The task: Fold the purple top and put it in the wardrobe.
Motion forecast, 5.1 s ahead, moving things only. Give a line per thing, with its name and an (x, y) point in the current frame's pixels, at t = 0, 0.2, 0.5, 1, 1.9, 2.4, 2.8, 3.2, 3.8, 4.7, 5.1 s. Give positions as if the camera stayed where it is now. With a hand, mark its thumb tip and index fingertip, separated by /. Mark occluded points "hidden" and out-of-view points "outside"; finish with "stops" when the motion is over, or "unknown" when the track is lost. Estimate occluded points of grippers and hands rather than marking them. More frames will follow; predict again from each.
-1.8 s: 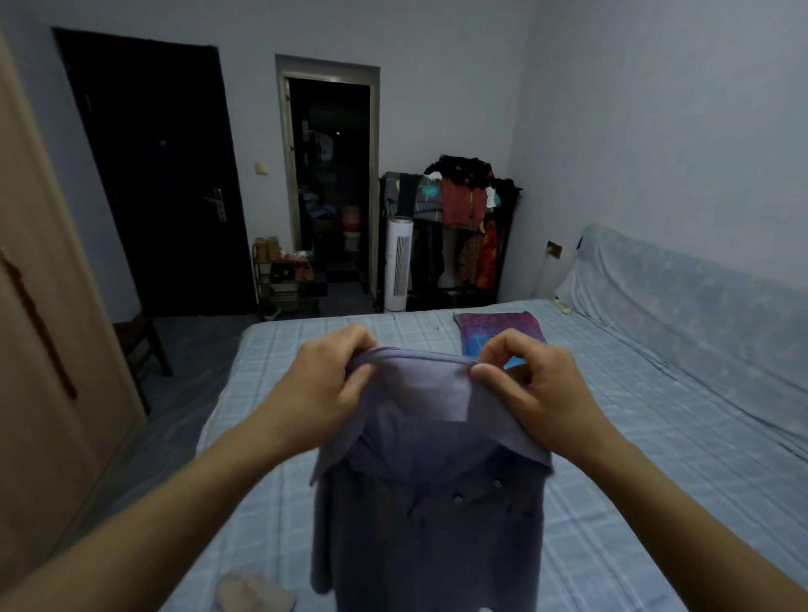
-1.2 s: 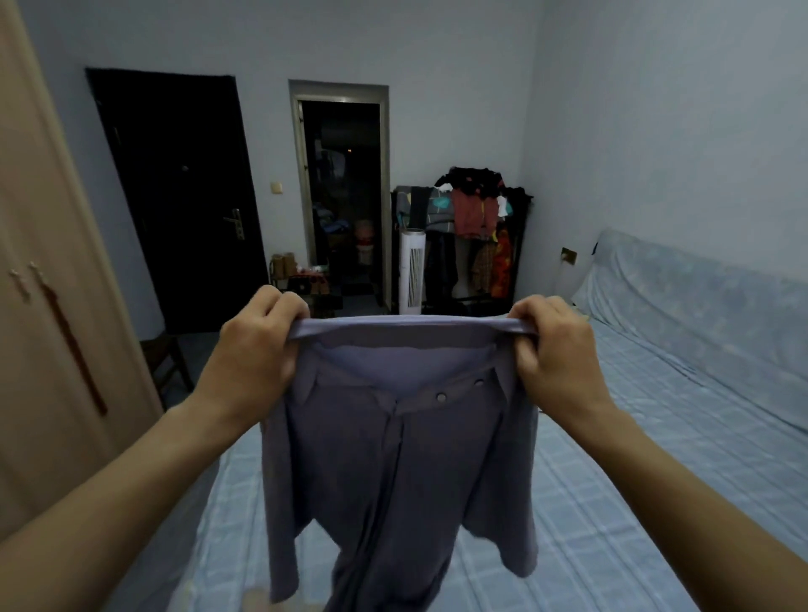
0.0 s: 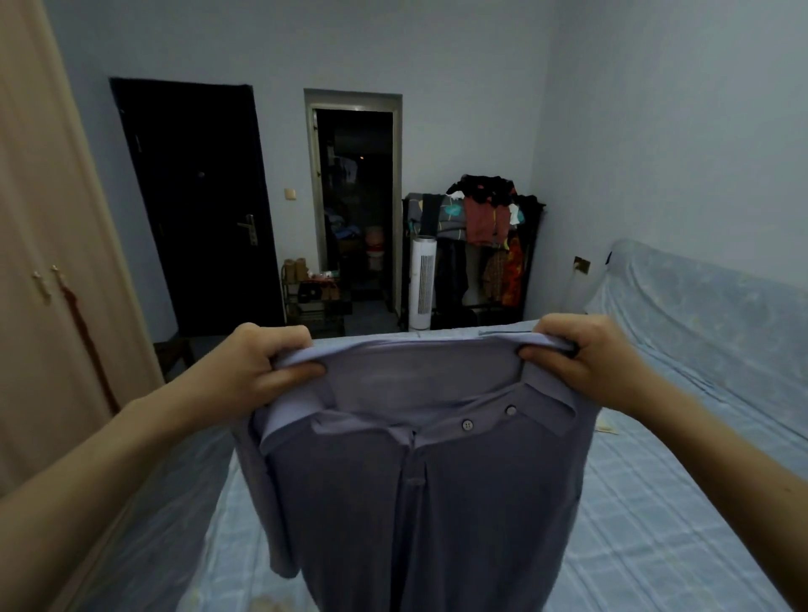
purple top: (417, 486) (419, 487) (419, 481) (442, 461) (410, 443) (438, 468) (426, 465) (395, 443) (398, 453) (362, 446) (366, 477)
left hand: (324, 363)/(303, 371) (326, 370)/(307, 376) (322, 366)/(301, 375) (335, 327)/(324, 342) (389, 323)/(434, 310) (410, 357)/(416, 318) (427, 302)/(428, 303) (383, 285)/(384, 282) (291, 276)/(290, 269) (258, 296)/(262, 291) (275, 320)/(279, 316)
right hand: (524, 344)/(534, 352) (528, 350)/(539, 361) (547, 349)/(552, 360) (527, 318)/(540, 338) (413, 316)/(414, 301) (449, 331)/(433, 329) (462, 374)/(452, 350) (443, 442)/(442, 430) (451, 415)/(475, 412) (463, 468)/(489, 456) (513, 448)/(510, 447)

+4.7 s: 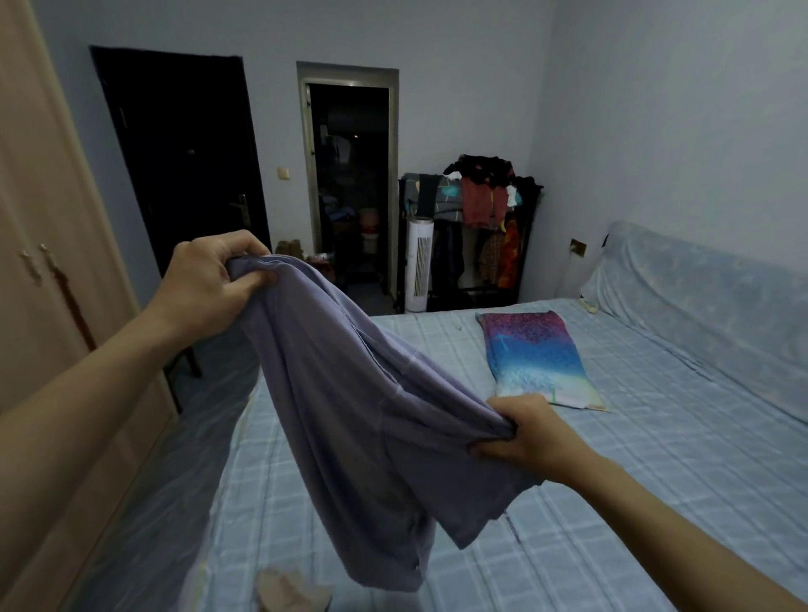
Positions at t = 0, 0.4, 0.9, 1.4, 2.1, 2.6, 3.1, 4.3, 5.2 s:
purple top: (376, 423) (379, 452) (453, 397) (473, 395) outside outside (449, 602) (469, 526) (465, 528)
left hand: (270, 272)/(275, 268) (287, 297)/(291, 293) (384, 286)/(386, 285) (391, 370)/(403, 363) outside outside outside (456, 497)/(456, 492) (433, 590)/(446, 566)
right hand: (475, 444)/(500, 433) (522, 425)/(519, 424) (559, 372)/(545, 364) (578, 412)/(565, 395) outside outside outside (483, 506)/(486, 493) (474, 604)/(476, 568)

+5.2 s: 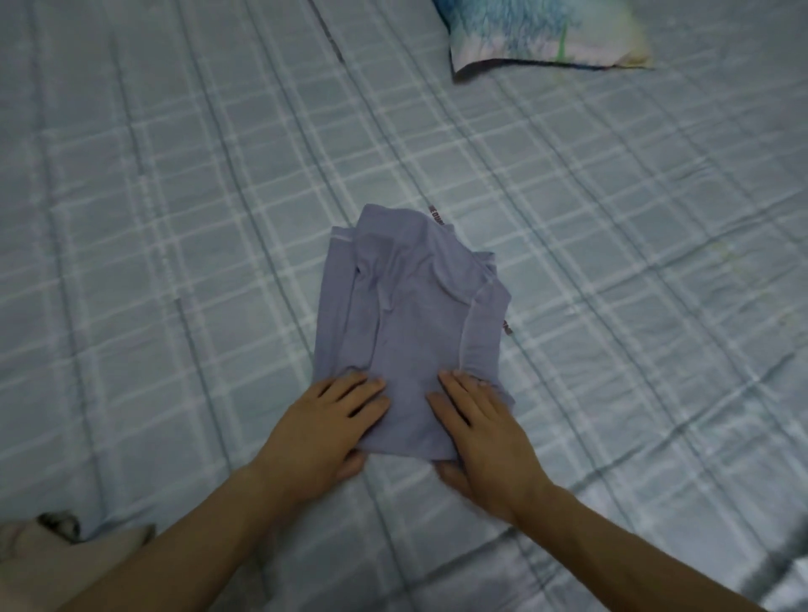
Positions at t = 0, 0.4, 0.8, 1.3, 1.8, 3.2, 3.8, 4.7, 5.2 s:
purple top: (410, 334) (408, 343) (405, 491) (413, 445) (412, 426) (403, 449) hidden hidden hidden
left hand: (359, 457)/(380, 406) (361, 436)/(374, 430) (362, 586)/(360, 586) (354, 383)/(358, 353) (392, 456)/(389, 393) (339, 480)/(344, 461) unknown
right hand: (436, 457)/(434, 398) (470, 443)/(446, 427) (482, 593)/outside (492, 386)/(484, 359) (424, 459)/(430, 397) (478, 506)/(457, 461) unknown

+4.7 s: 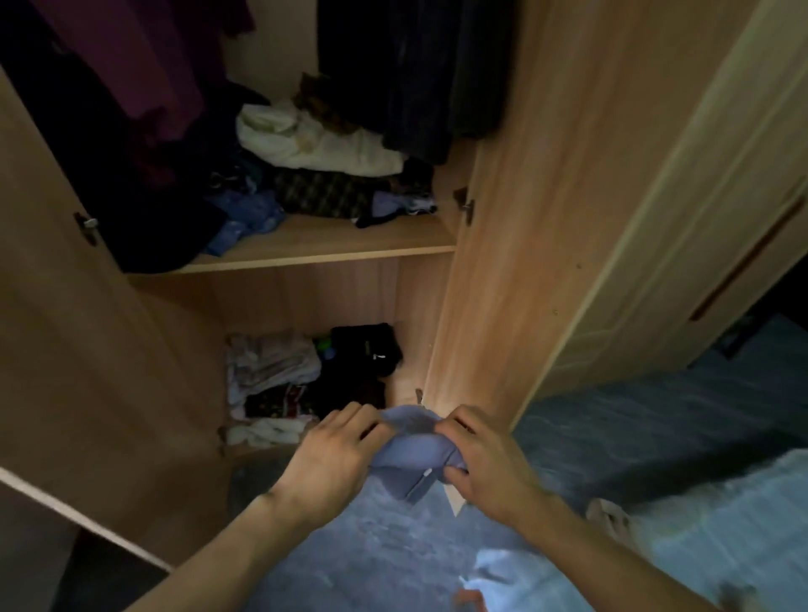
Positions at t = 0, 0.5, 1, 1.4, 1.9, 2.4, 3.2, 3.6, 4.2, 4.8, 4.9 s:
purple top: (412, 452) (369, 414) (347, 355) (343, 376) (341, 401) (340, 353) (345, 379) stops
left hand: (358, 467)/(382, 440) (332, 453)/(349, 401) (325, 380)/(336, 349) (325, 389)/(331, 372) (332, 401)/(336, 397) (327, 366)/(330, 360) (348, 389)/(346, 374) (348, 391)/(346, 373) (351, 356)/(345, 340) (337, 332)/(331, 317) (337, 328)/(328, 313)
right hand: (452, 468)/(438, 439) (396, 411)/(385, 397) (373, 356)/(363, 345) (360, 384)/(353, 369) (359, 399)/(352, 389) (354, 362)/(350, 354) (348, 386)/(348, 374) (350, 387)/(349, 372) (356, 354)/(361, 336) (360, 336)/(367, 315) (360, 333)/(368, 313)

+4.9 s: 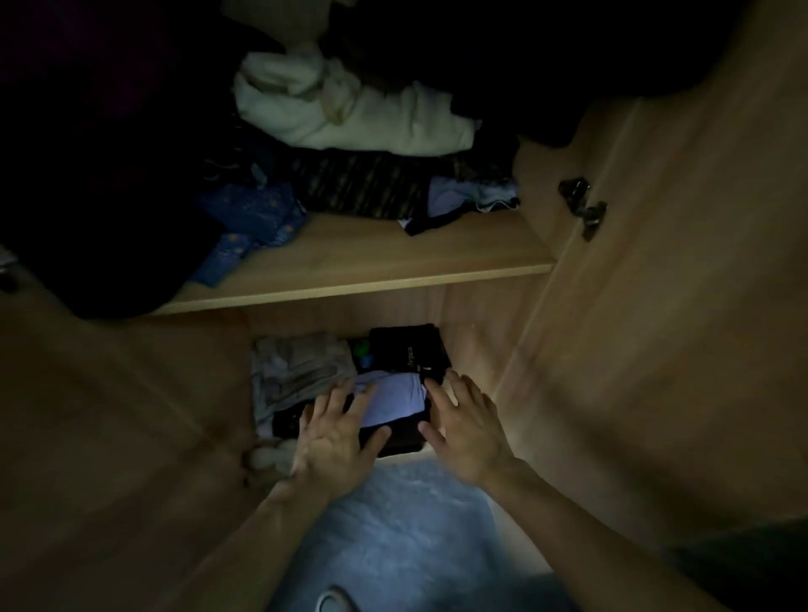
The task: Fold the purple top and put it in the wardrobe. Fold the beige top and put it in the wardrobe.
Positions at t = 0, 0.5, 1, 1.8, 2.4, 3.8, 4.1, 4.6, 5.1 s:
left hand: (386, 425)/(369, 380) (486, 605)/(435, 488) outside outside outside outside unknown
right hand: (420, 419)/(430, 376) (549, 576)/(541, 469) outside unknown

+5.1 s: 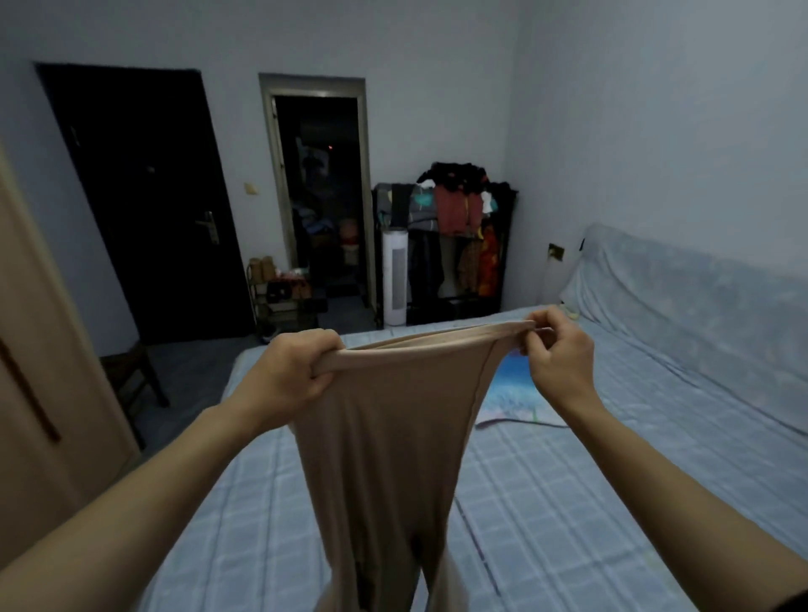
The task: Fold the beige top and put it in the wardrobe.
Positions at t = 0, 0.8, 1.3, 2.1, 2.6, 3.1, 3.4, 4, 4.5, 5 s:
beige top: (389, 467) (398, 378) (378, 388) outside outside (372, 589) (369, 594) (353, 589) (352, 588) (351, 571)
left hand: (335, 366)/(339, 366) (347, 307)/(350, 305) (330, 342)/(329, 342) outside outside/(346, 603) (370, 552)/(375, 529) (338, 531)/(331, 528) (280, 545)/(258, 539) (343, 538)/(333, 515) (341, 530)/(338, 523)
right hand: (531, 329)/(524, 325) (493, 281)/(488, 280) (474, 311)/(469, 306) outside (405, 601)/(401, 585) (380, 537)/(375, 526) (375, 538)/(369, 522) (377, 530)/(378, 530) (370, 530)/(372, 519) (378, 506)/(382, 509)

